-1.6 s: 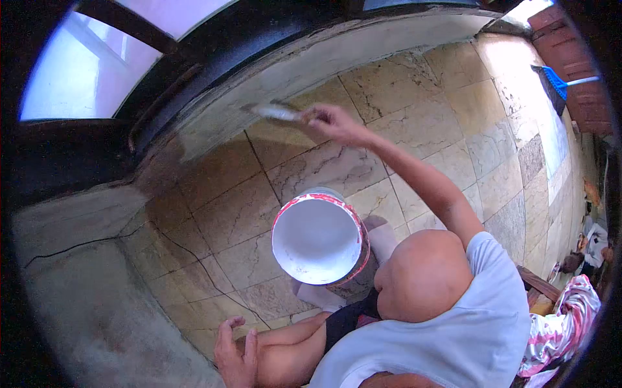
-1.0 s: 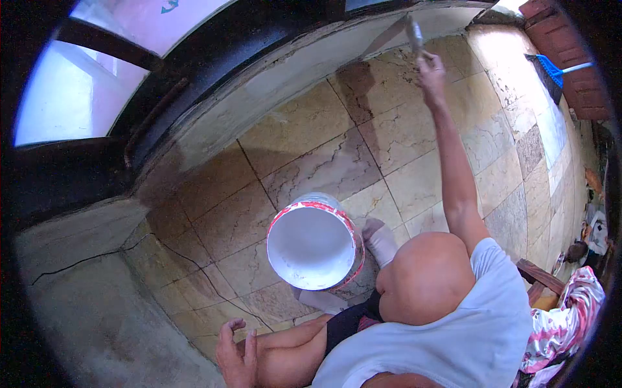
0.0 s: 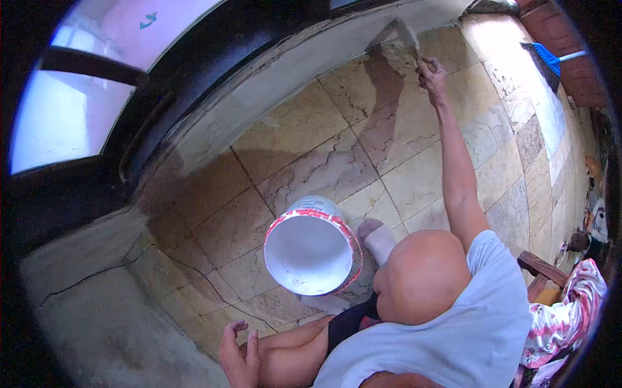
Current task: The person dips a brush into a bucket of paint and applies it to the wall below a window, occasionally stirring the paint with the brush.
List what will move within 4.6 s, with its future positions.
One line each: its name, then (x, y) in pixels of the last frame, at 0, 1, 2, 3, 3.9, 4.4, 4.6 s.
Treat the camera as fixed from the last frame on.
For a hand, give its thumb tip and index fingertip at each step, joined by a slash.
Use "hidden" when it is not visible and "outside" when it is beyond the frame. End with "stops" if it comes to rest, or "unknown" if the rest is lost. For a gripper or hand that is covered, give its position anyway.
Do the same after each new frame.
paintbrush with wooden handle: (412, 44) (435, 35) (458, 22) (424, 42) (432, 40) (322, 76) (302, 107)
left hand: (253, 334)/(242, 328) (254, 329)/(244, 322) (257, 316)/(247, 311) (252, 299)/(245, 298) (255, 309)/(248, 307) (291, 367)/(271, 351) (283, 355)/(269, 341)
right hand: (418, 62)/(418, 59) (441, 56)/(441, 49) (456, 31)/(458, 31) (440, 58)/(440, 55) (434, 59)/(436, 55) (327, 104)/(332, 97) (331, 124)/(331, 113)

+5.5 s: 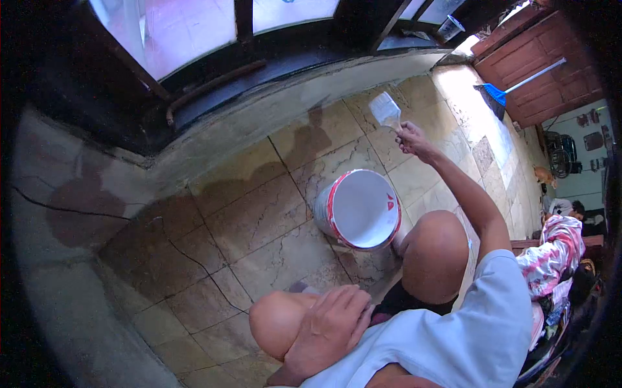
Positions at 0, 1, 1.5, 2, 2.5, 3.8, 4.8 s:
paintbrush with wooden handle: (389, 115) (283, 110) (246, 140) (294, 116) (317, 96) (359, 90) (352, 89)
left hand: (370, 313)/(364, 301) (379, 298)/(369, 296) (376, 294)/(361, 288) (375, 298)/(360, 288) (376, 293)/(364, 286) (372, 301)/(359, 289) (372, 297)/(357, 285)
right hand: (395, 131)/(393, 129) (298, 113)/(299, 115) (265, 140)/(264, 138) (314, 122)/(313, 123) (334, 101)/(331, 100) (371, 106)/(367, 102) (367, 105)/(361, 100)

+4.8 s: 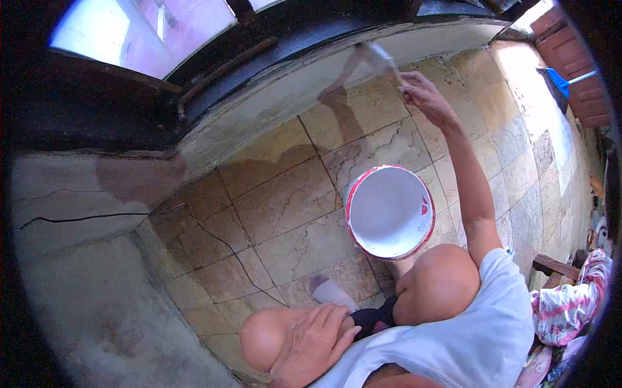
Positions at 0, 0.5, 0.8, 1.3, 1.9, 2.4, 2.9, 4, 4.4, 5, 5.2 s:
paintbrush with wooden handle: (385, 64) (291, 124) (330, 86) (422, 52) (420, 60) (359, 95) (415, 70) (479, 58) (396, 83) (479, 59) (436, 54)
left hand: (353, 331)/(342, 314) (362, 328)/(352, 311) (357, 321)/(347, 305) (360, 312)/(352, 298) (362, 313)/(353, 299) (326, 289)/(318, 276) (359, 240)/(352, 236) (363, 238)/(349, 225) stops
right hand: (403, 84)/(398, 77) (318, 135)/(314, 128) (352, 99)/(344, 91) (422, 73)/(424, 67) (434, 82)/(429, 74) (376, 115)/(373, 109) (433, 83)/(427, 75) (478, 68)/(479, 67) (415, 100)/(411, 94) (479, 66)/(479, 64) (439, 72)/(437, 65)

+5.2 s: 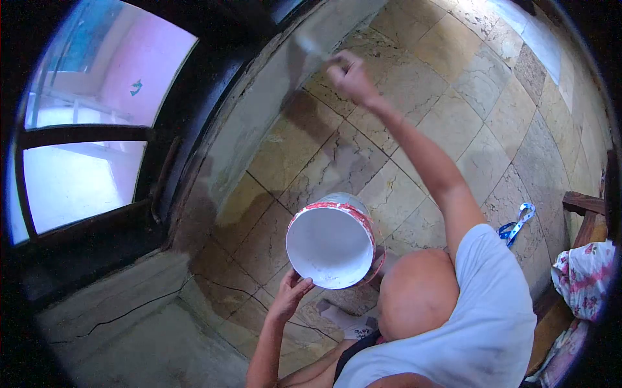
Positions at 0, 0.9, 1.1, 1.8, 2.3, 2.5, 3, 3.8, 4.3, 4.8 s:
paintbrush with wooden handle: (317, 50) (337, 37) (297, 126) (272, 116) (392, 20) (358, 24) (371, 35) (331, 68) (264, 157) (240, 176)
right hand: (330, 69)/(327, 60) (350, 59)/(353, 50) (325, 121)/(318, 115) (298, 117)/(291, 111) (393, 31)/(396, 29) (358, 39)/(365, 34) (369, 49)/(375, 48) (328, 84)/(334, 81) (272, 164)/(272, 163) (253, 174)/(255, 172)

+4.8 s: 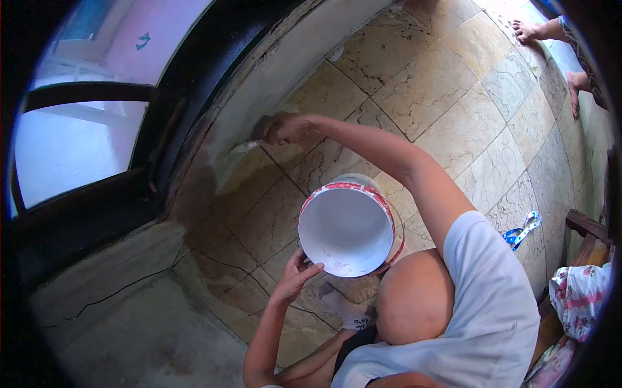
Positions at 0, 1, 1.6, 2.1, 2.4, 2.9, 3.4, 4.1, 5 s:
paintbrush with wooden handle: (251, 145) (279, 112) (330, 64) (339, 52) (296, 107) (274, 119) (289, 93) (273, 107) (240, 190)
left hand: (323, 266)/(317, 245) (322, 266)/(313, 246) (310, 276)/(304, 257) stops
right hand: (266, 144)/(268, 142) (284, 139)/(289, 121) (354, 70)/(348, 62) (333, 70)/(342, 63) (303, 126)/(309, 115) (268, 142)/(282, 128) (277, 118)/(286, 112) (272, 143)/(281, 121) (265, 198)/(257, 188)

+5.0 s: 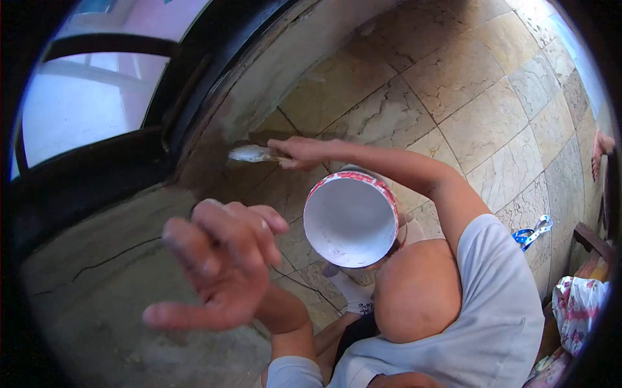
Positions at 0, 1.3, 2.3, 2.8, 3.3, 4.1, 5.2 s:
paintbrush with wooden handle: (257, 154) (294, 85) (288, 94) (287, 103) (296, 86) (294, 97) outside
left hand: (153, 328)/(213, 262) (166, 357)/(216, 373) (258, 252)/(236, 253) (256, 299)/(246, 297) (257, 296)/(249, 293) (261, 290)/(253, 285) (263, 290)/(255, 284)
right hand: (283, 165)/(274, 154) (324, 99)/(321, 86) (309, 105)/(307, 88) (297, 132)/(300, 118) (322, 99)/(311, 86) (321, 118)/(320, 101) (437, 1)/outside

